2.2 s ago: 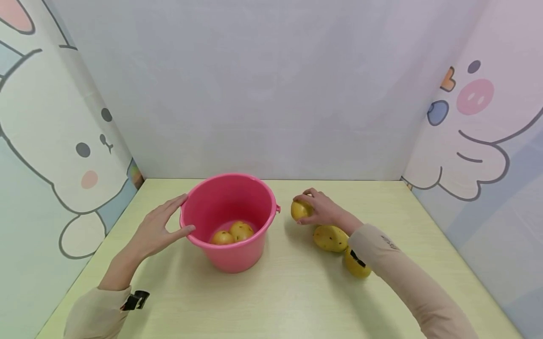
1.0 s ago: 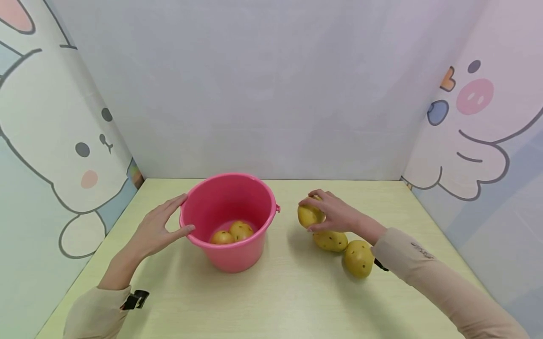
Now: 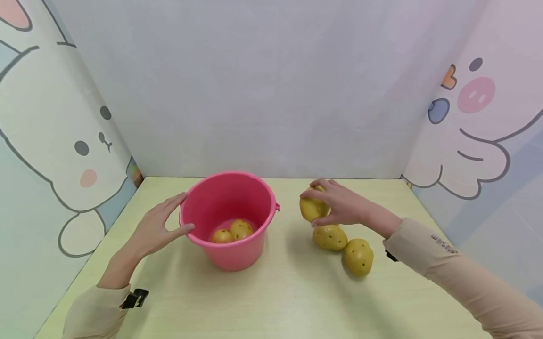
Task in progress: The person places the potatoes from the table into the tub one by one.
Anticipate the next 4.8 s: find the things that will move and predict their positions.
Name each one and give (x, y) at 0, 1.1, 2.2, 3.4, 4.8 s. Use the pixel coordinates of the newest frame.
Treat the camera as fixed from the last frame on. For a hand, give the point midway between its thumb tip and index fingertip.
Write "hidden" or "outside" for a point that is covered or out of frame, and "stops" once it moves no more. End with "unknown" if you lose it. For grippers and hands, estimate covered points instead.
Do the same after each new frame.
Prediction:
yellow potato: (314, 205) (302, 191) (264, 181) (226, 186) (218, 194)
right hand: (308, 214) (296, 202) (255, 191) (218, 192) (205, 197)

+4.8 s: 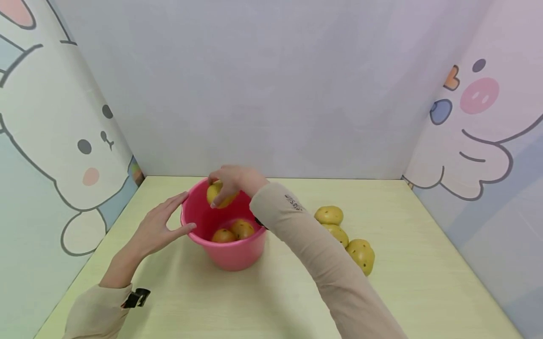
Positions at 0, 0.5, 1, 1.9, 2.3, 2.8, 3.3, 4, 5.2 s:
yellow potato: (221, 194) (229, 221) stops
right hand: (208, 196) (215, 185) (229, 187) (270, 198) (290, 199) (309, 202) (317, 207) (321, 213) (319, 215)

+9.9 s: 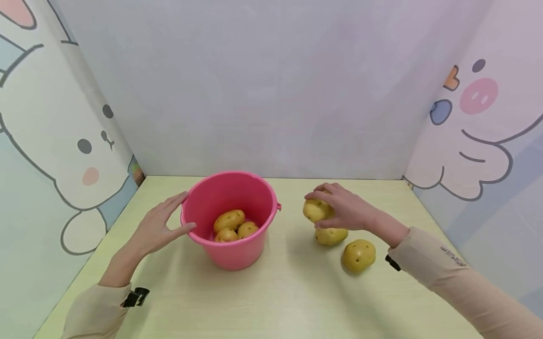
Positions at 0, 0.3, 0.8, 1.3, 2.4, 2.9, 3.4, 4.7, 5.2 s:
yellow potato: (319, 210) (319, 206) (316, 198) (311, 192) (275, 176) (255, 171) (236, 172) (216, 191) (230, 206)
right hand: (312, 215) (312, 212) (309, 204) (303, 199) (267, 185) (248, 180) (229, 177) (204, 198) (211, 191)

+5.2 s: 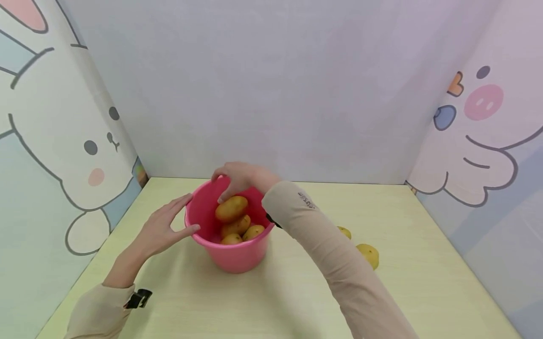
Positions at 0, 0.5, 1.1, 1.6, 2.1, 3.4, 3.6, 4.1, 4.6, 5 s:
yellow potato: (344, 234) (344, 234) (344, 234) (344, 234) (344, 234) (344, 234) (344, 234) (344, 234) (344, 234) (332, 238)
right hand: (214, 193) (228, 190) (240, 194) (248, 200) (263, 197) (302, 209) (306, 212) (316, 225) (324, 237) (327, 242)

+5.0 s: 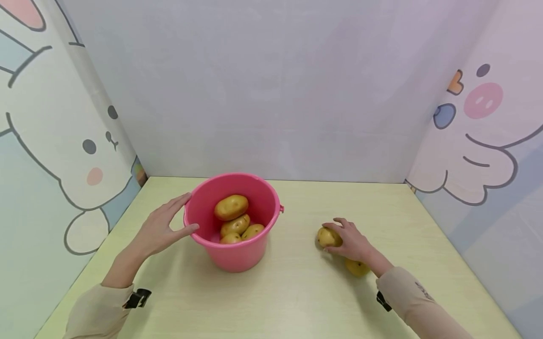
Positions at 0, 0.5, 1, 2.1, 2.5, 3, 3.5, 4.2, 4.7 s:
yellow potato: (330, 237) (330, 237) (330, 237) (335, 230) (337, 230) (336, 226) (337, 221) (338, 206) (330, 194)
right hand: (326, 241) (325, 239) (324, 239) (330, 233) (332, 233) (330, 230) (332, 227) (332, 211) (323, 201)

